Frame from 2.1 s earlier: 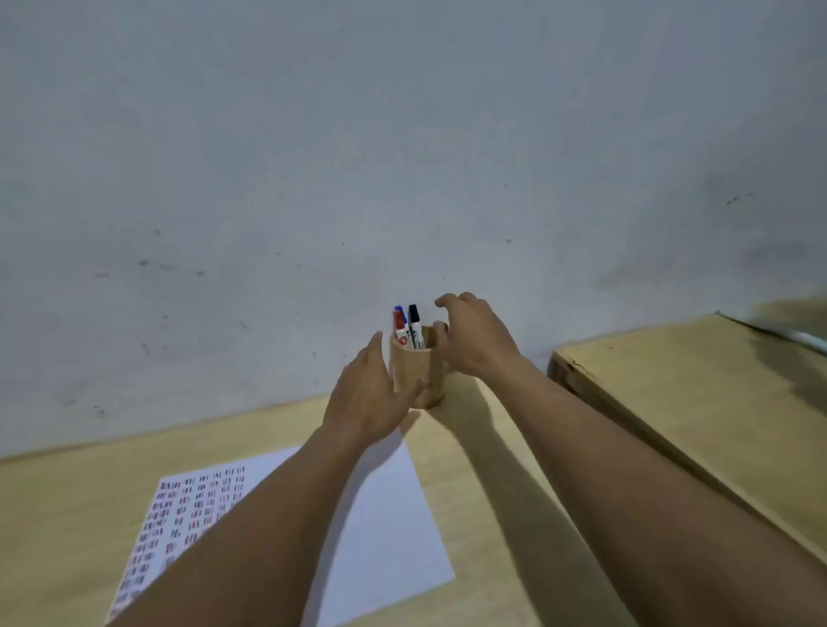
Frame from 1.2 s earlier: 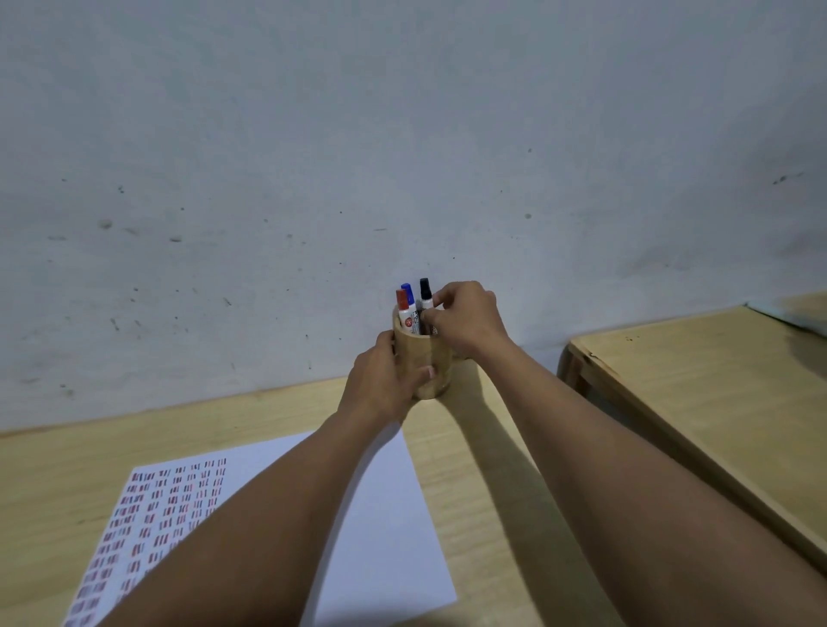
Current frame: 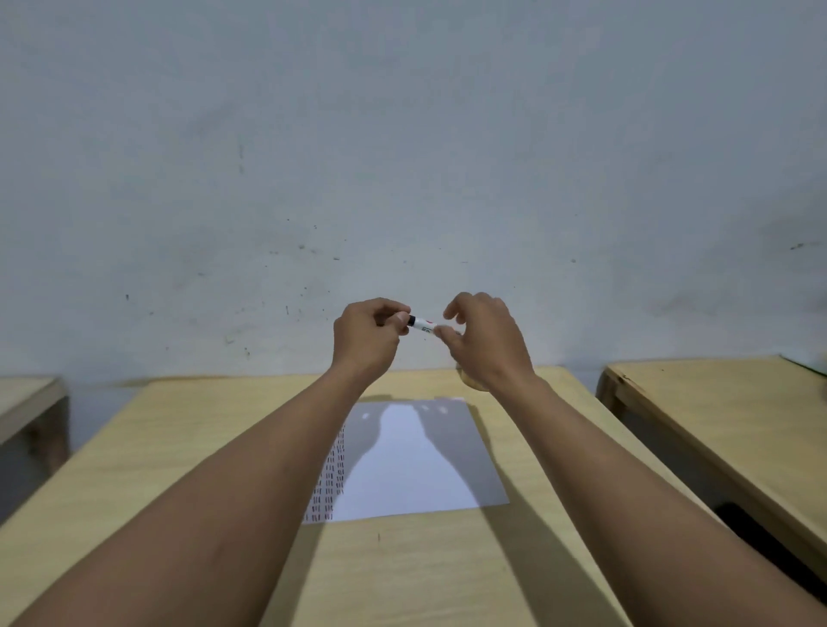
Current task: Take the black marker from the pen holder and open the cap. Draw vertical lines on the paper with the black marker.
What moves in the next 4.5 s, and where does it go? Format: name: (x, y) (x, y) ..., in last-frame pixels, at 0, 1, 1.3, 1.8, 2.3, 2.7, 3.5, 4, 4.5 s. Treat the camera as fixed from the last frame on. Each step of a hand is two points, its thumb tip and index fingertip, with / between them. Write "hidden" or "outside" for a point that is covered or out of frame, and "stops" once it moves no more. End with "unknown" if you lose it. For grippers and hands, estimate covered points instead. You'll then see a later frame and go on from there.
black marker: (432, 328) (383, 361) (364, 371) (369, 396) (374, 444) (372, 446) (387, 425) (383, 401) (392, 390)
black marker cap: (408, 319) (293, 391) (268, 429) (264, 429) (264, 429) (264, 429) (264, 429) (268, 436) (303, 394)
left hand: (399, 316)/(412, 315) (290, 383)/(289, 379) (258, 422)/(269, 417) (256, 434)/(242, 406) (240, 477)/(262, 452) (243, 476)/(261, 450) (246, 440)/(241, 421) (249, 433)/(269, 432) (295, 390)/(305, 381)
right hand: (441, 322)/(446, 319) (356, 365)/(353, 373) (339, 378)/(336, 388) (346, 411)/(346, 416) (348, 464)/(362, 473) (346, 468)/(361, 475) (353, 442)/(363, 453) (355, 407)/(352, 416) (368, 389)/(362, 394)

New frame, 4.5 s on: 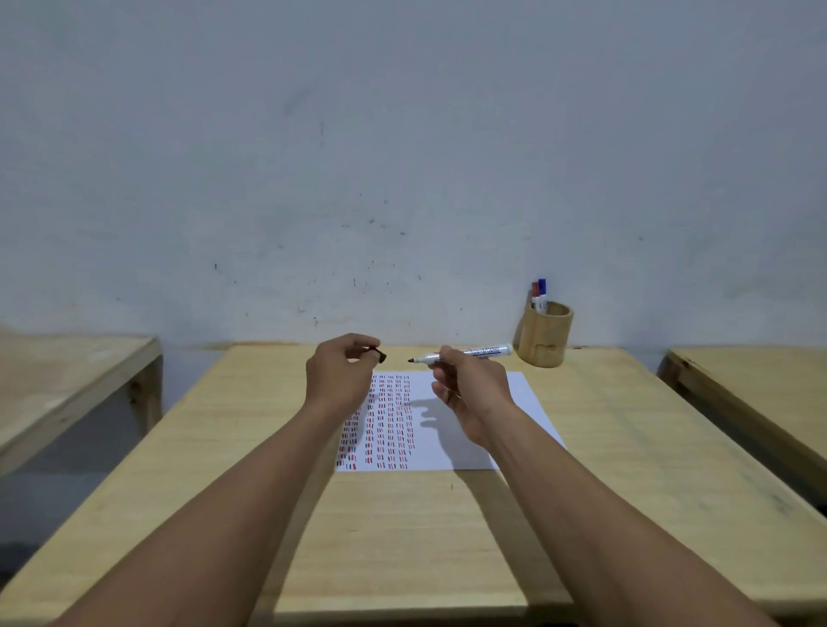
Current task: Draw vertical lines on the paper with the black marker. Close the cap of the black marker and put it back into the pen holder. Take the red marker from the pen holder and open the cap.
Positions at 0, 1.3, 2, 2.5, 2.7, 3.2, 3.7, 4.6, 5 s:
black marker: (463, 354) (488, 336) (497, 324) (579, 283) (577, 274) (552, 304) stops
black marker cap: (379, 354) (446, 331) (489, 301) (595, 249) (594, 240) (554, 290) stops
red marker: (536, 304) (536, 304) (536, 304) (536, 304) (536, 304) (536, 304) (537, 298) (553, 271) (524, 281)
red marker cap: (535, 290) (535, 290) (535, 290) (535, 290) (535, 290) (535, 290) (537, 288) (551, 242) (507, 261)
left hand: (372, 349)/(381, 342) (440, 329)/(447, 326) (476, 292)/(487, 290) (540, 324)/(519, 305) (556, 332)/(520, 305) (548, 343)/(535, 320) (535, 349)/(540, 326) (540, 325)/(516, 304) (477, 284)/(481, 267)
right hand: (440, 352)/(432, 357) (467, 328)/(481, 336) (499, 328)/(497, 341) (588, 270)/(588, 266) (588, 257)/(586, 257) (552, 301)/(554, 312) (539, 297)/(544, 303) (550, 261)/(556, 262) (524, 286)/(525, 280)

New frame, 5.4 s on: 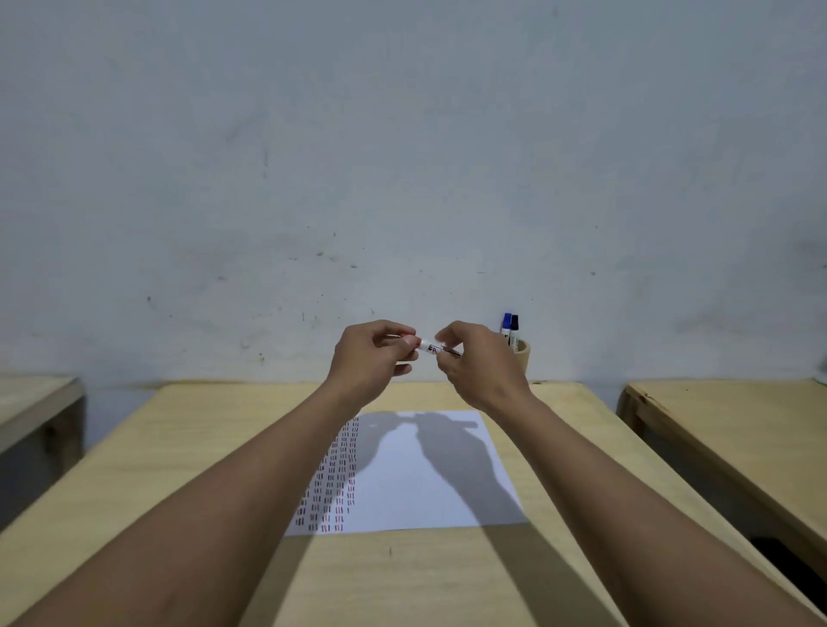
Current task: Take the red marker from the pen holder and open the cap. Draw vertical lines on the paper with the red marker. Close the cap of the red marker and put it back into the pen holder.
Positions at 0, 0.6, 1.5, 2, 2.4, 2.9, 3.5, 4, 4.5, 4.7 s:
red marker: (438, 349) (421, 353) (383, 377) (390, 451) (387, 455) (385, 455) (390, 412) (393, 406) (412, 387) (411, 388)
red marker cap: (415, 343) (373, 349) (279, 421) (271, 438) (271, 438) (271, 438) (274, 429) (299, 415) (346, 393) (360, 390)
left hand: (409, 341)/(414, 339) (366, 345)/(373, 349) (274, 423)/(277, 404) (257, 477)/(269, 455) (258, 477)/(268, 446) (259, 477)/(269, 449) (279, 426)/(272, 398) (293, 406)/(298, 406) (338, 387)/(345, 386) (352, 385)/(359, 384)
right hand: (442, 349)/(436, 340) (389, 341)/(383, 352) (354, 386)/(349, 398) (359, 469)/(367, 481) (358, 477)/(371, 496) (357, 478)/(375, 495) (359, 426)/(364, 439) (370, 414)/(361, 420) (383, 385)/(376, 392) (383, 384)/(380, 390)

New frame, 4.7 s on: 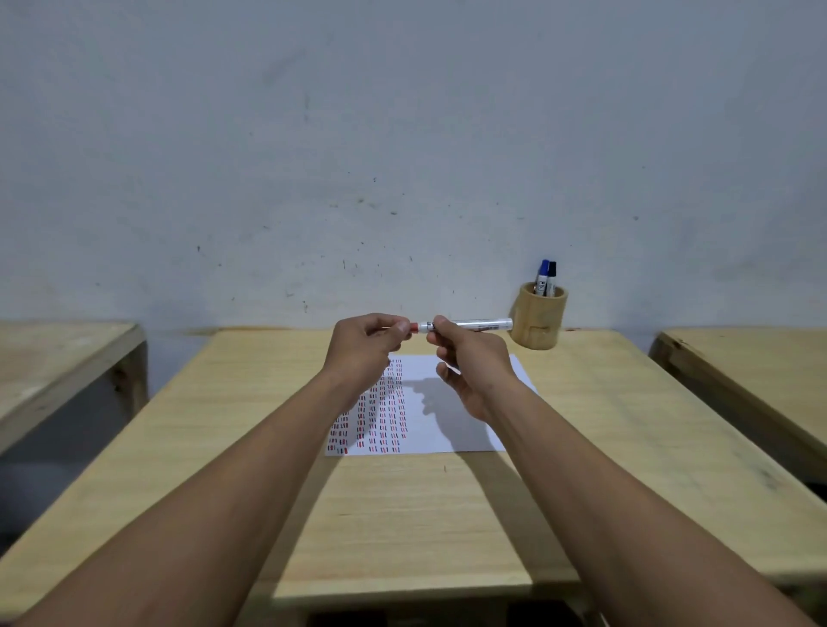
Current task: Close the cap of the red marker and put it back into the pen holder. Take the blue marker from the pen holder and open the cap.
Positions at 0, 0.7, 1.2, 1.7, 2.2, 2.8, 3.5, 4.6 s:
red marker: (460, 326) (473, 325) (548, 275) (572, 250) (543, 275) (554, 289) stops
red marker cap: (412, 327) (450, 313) (536, 240) (584, 223) (543, 263) (559, 280) stops
blue marker: (541, 284) (541, 284) (541, 284) (541, 284) (541, 284) (541, 284) (543, 285) (528, 255)
blue marker cap: (544, 268) (544, 268) (544, 268) (544, 268) (544, 268) (544, 268) (545, 271) (515, 238)
left hand: (404, 323)/(409, 323) (443, 298)/(447, 305) (477, 273)/(488, 272) (550, 309)/(515, 282) (540, 308)/(530, 295) (544, 313)/(530, 295) (550, 313)/(526, 292) (503, 224)/(504, 227)
right hand: (434, 322)/(430, 328) (461, 331)/(461, 324) (532, 267)/(527, 276) (569, 239)/(570, 235) (534, 282)/(532, 286) (547, 275)/(537, 259) (541, 288)/(541, 290) (533, 253)/(523, 255)

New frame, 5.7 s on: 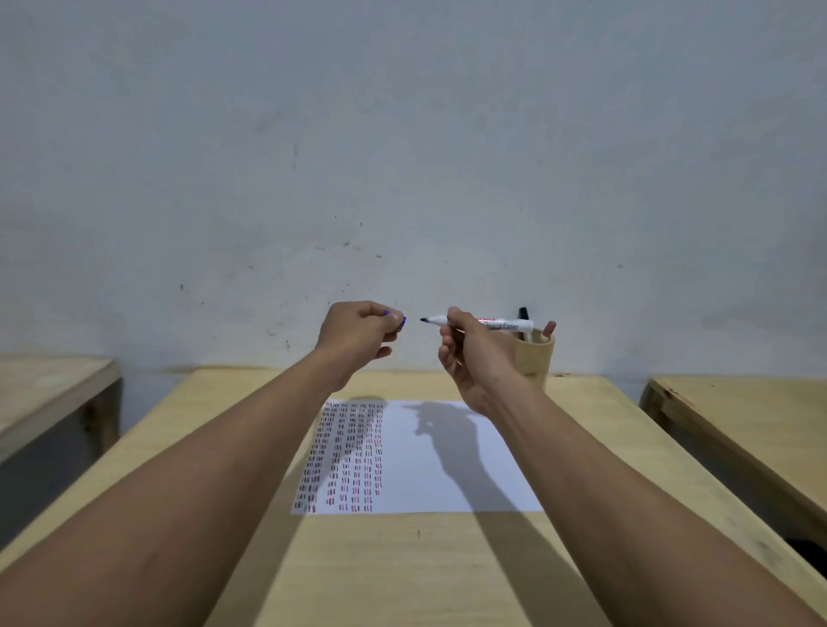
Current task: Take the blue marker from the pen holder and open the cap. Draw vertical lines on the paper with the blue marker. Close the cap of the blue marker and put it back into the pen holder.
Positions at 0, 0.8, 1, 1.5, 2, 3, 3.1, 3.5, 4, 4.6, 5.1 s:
blue marker: (478, 323) (416, 375) (407, 388) (408, 446) (405, 448) (429, 412) (427, 406) (446, 374) (459, 364) (460, 365) (549, 309)
blue marker cap: (399, 321) (305, 413) (304, 419) (304, 419) (304, 419) (300, 410) (314, 398) (378, 367) (411, 359) (433, 341) (549, 270)
left hand: (398, 315)/(399, 322) (300, 416)/(306, 398) (300, 422)/(288, 394) (286, 457)/(292, 433) (285, 459)/(291, 436) (299, 412)/(308, 412) (311, 397)/(320, 403) (370, 366)/(376, 365) (404, 357)/(411, 358) (425, 328)/(433, 330) (490, 333)/(483, 327)
right hand: (447, 312)/(444, 321) (388, 384)/(387, 388) (382, 400)/(382, 410) (389, 460)/(397, 476) (387, 464)/(401, 479) (411, 412)/(404, 420) (410, 403)/(403, 412) (428, 366)/(423, 373) (439, 351)/(436, 364) (455, 370)/(450, 364) (542, 301)/(539, 310)

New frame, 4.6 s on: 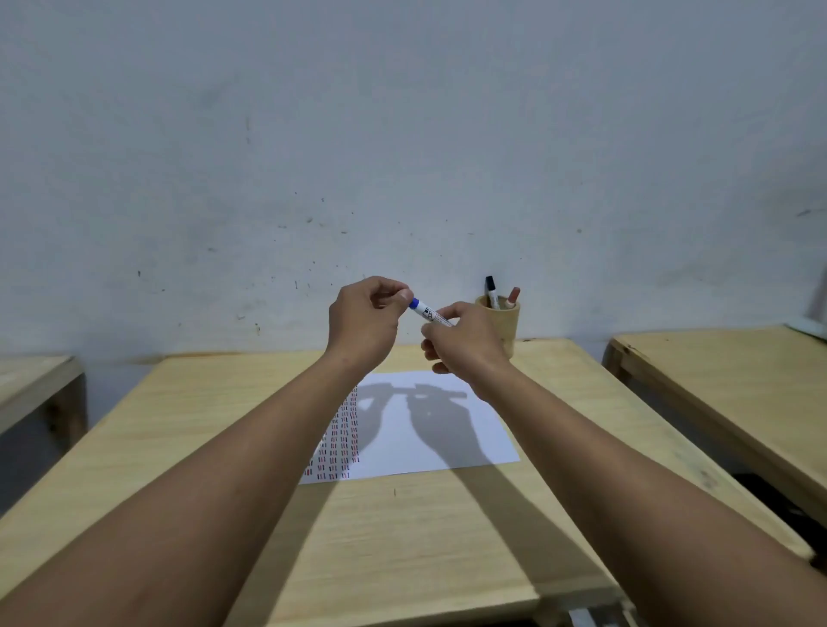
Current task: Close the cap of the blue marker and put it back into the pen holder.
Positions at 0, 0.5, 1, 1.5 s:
blue marker: (438, 321) (517, 269) (512, 277) (502, 291)
blue marker cap: (412, 303) (522, 229) (518, 250) (503, 276)
left hand: (403, 290)/(412, 292) (468, 294)/(462, 289) (503, 332)/(494, 313) (504, 333)/(495, 312)
right hand: (435, 329)/(430, 324) (517, 260)/(514, 270) (513, 264)/(516, 272) (509, 284)/(521, 288)

